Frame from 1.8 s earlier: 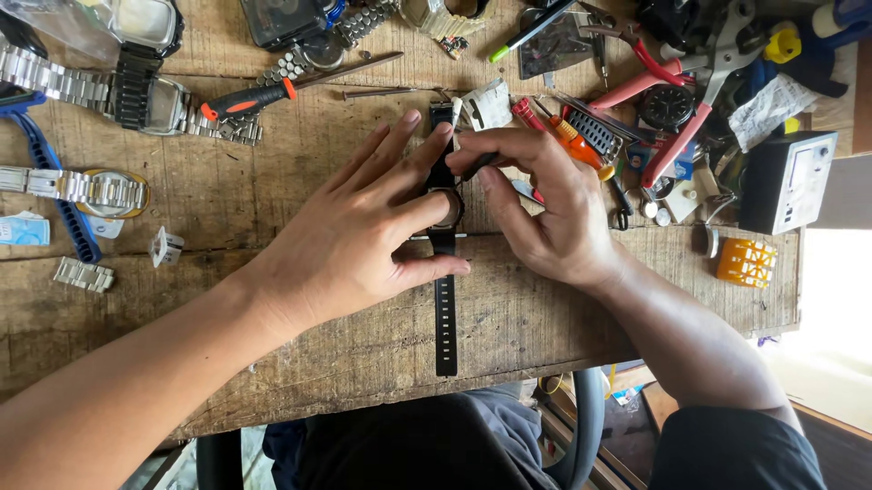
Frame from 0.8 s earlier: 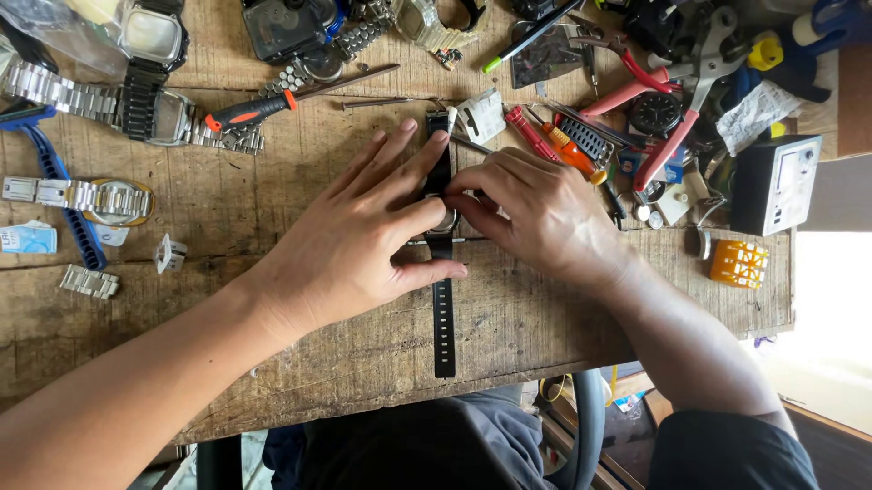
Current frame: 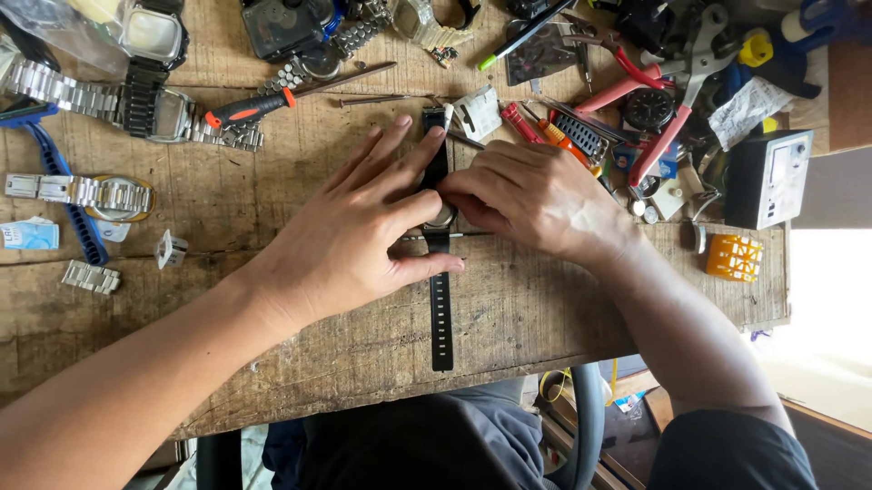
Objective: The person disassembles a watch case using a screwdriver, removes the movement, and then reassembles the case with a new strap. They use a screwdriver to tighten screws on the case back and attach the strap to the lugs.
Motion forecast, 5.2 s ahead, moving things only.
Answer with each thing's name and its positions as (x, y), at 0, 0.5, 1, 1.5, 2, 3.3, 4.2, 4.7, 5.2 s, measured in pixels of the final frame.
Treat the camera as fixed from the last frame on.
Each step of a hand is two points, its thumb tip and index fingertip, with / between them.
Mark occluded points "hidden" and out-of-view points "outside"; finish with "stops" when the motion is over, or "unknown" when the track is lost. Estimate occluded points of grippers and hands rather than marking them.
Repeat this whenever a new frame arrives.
right hand: (446, 199)/(447, 181) (444, 187)/(451, 185) (445, 195)/(450, 182) (445, 205)/(452, 184) (448, 187)/(459, 183) (455, 190)/(457, 172) (489, 175)/(501, 154) (489, 172)/(499, 155) (482, 173)/(490, 156)

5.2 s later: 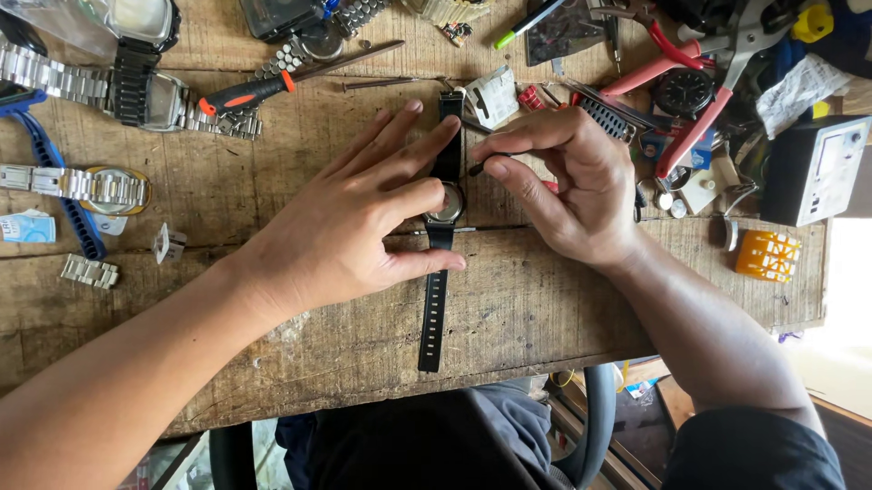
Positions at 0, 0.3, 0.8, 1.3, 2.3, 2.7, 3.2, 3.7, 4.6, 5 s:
black strap wristwatch: (443, 212) (442, 211) (443, 212) (445, 214) (444, 211) (445, 209) (441, 206) (447, 208) (462, 176) (472, 157)
small black screwdriver: (484, 166) (482, 166) hidden hidden hidden hidden hidden (525, 230) hidden hidden
left hand: (458, 265)/(425, 223) (459, 267)/(428, 221) (459, 268)/(434, 218) (461, 268)/(433, 216) (461, 273)/(446, 200) (465, 273)/(464, 147) (472, 270)/(449, 153) (478, 274)/(446, 156) (400, 180)/(414, 174) (397, 142)/(414, 132)
right hand: (496, 165)/(505, 147) (491, 165)/(504, 145) (485, 188)/(472, 170) (452, 186)/(467, 174) (491, 168)/(499, 161) (496, 174)/(505, 150) (507, 173)/(535, 170) (472, 250)/(476, 244) (502, 203)/(516, 222) (513, 197)/(519, 193)

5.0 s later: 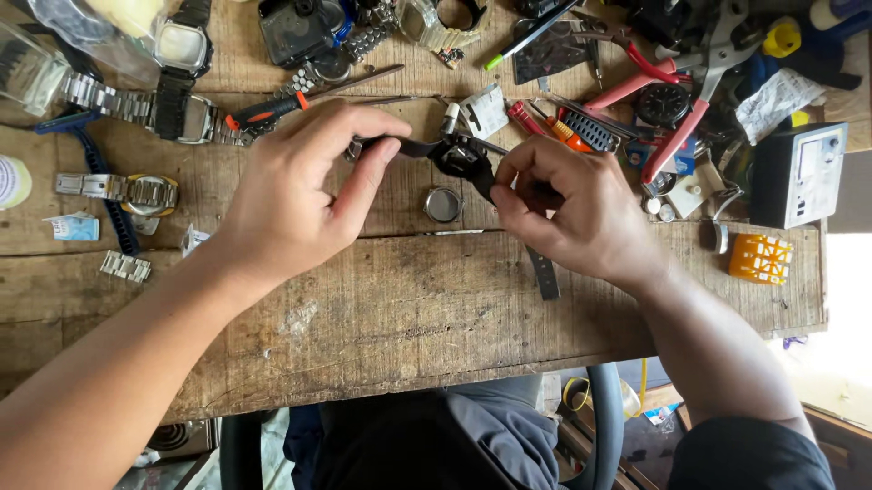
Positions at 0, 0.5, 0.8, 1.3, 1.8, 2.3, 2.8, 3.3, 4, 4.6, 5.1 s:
black strap wristwatch: (459, 158) (407, 199) (413, 198) (419, 202) (417, 204) (419, 202) (425, 200) (431, 199) stops
round silver case back: (443, 206) (443, 206) (443, 206) (443, 206) (442, 212) (464, 200) (463, 187) stops
small black screwdriver: hidden (496, 238) (495, 235) (507, 151) hidden hidden hidden (505, 153) (483, 167) (477, 173) (473, 179)
left hand: (392, 144)/(406, 135) (399, 147)/(393, 108) (421, 157)/(388, 159) (452, 247)/(422, 170) (449, 249)/(409, 184) (452, 251)/(412, 178) (457, 239)/(417, 187) (459, 246)/(428, 172) (455, 251)/(441, 157) (448, 258)/(429, 197) (453, 259)/(426, 172)
right hand: (499, 195)/(505, 192) (442, 248)/(442, 231) (440, 247)/(446, 236) (505, 157)/(515, 133) (456, 208)/(451, 193) (460, 210)/(474, 186) (512, 156)/(496, 125) (497, 163)/(497, 142) (484, 176)/(491, 156) (472, 177)/(480, 163) (464, 183)/(474, 168)

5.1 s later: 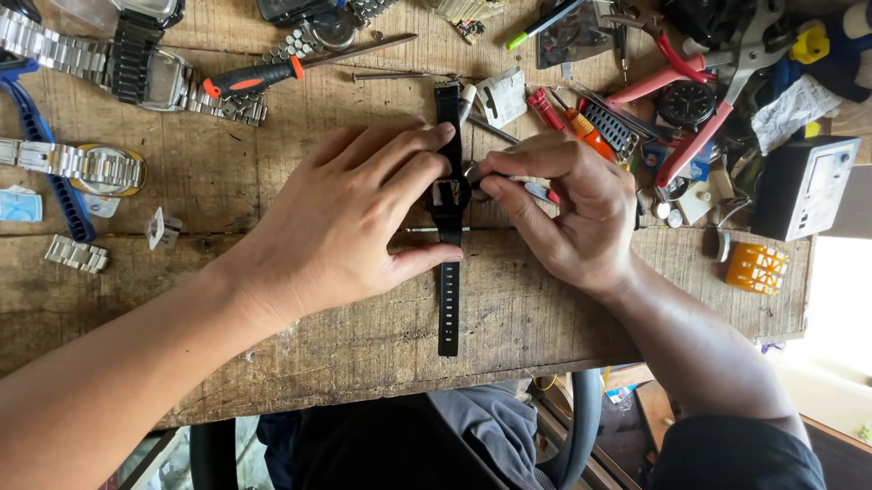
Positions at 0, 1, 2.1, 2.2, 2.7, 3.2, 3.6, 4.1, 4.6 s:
small black screwdriver: (499, 177) (492, 180) (489, 179) (484, 184) (480, 180) (486, 178) (484, 180) (482, 184) (481, 187)
left hand: (464, 261)/(443, 163) (459, 259)/(442, 179) (459, 257)/(441, 185) (458, 256)/(441, 183) (459, 257)/(440, 185) (457, 259)/(442, 183) (458, 258)/(445, 178) stops
right hand: (488, 181)/(501, 165) (485, 190)/(493, 162) (492, 181)/(482, 158) (494, 186)/(475, 161) (488, 182)/(476, 162) (492, 185)/(481, 151) (479, 191)/(480, 167) (478, 196)/(484, 175) (484, 197)/(480, 174)

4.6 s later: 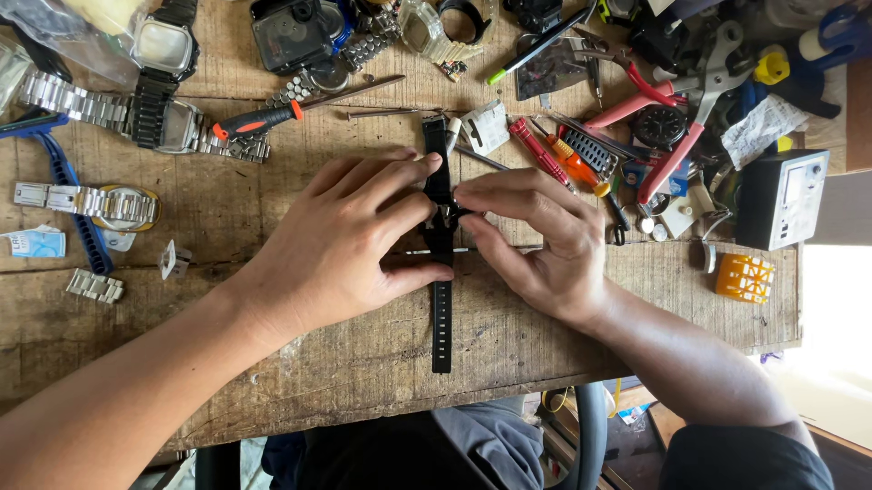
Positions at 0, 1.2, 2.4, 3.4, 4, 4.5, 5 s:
left hand: (450, 280)/(437, 202) (451, 279)/(436, 204) (449, 276)/(429, 211) (452, 278)/(431, 211) (454, 282)/(436, 185) stops
right hand: (468, 220)/(463, 199) (457, 225)/(461, 206) (473, 211)/(462, 191) (467, 214)/(476, 184) (468, 214)/(465, 195) stops

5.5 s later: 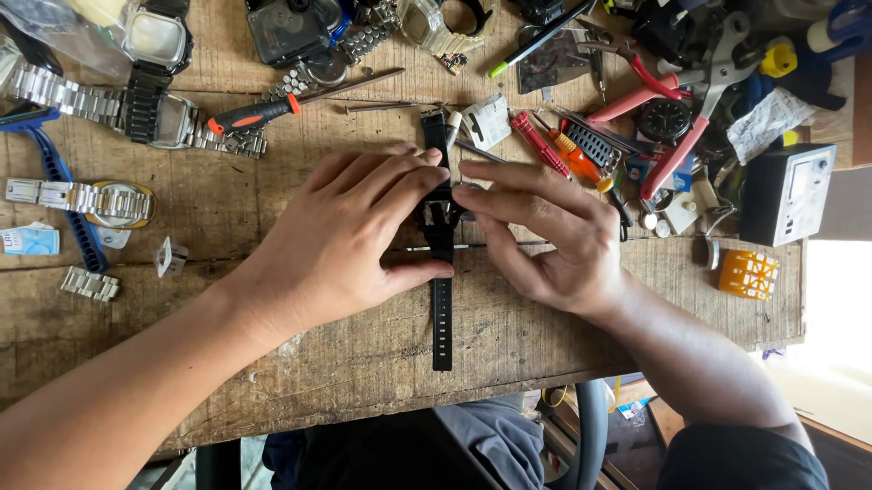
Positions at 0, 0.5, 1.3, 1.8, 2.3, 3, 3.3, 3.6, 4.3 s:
right hand: (487, 207)/(462, 195) (482, 206)/(466, 196) (478, 202)/(494, 182) (447, 204)/(455, 180) (444, 206)/(450, 182) (431, 222)/(433, 198) (430, 228)/(452, 211) (440, 223)/(434, 198) (442, 215)/(441, 199)

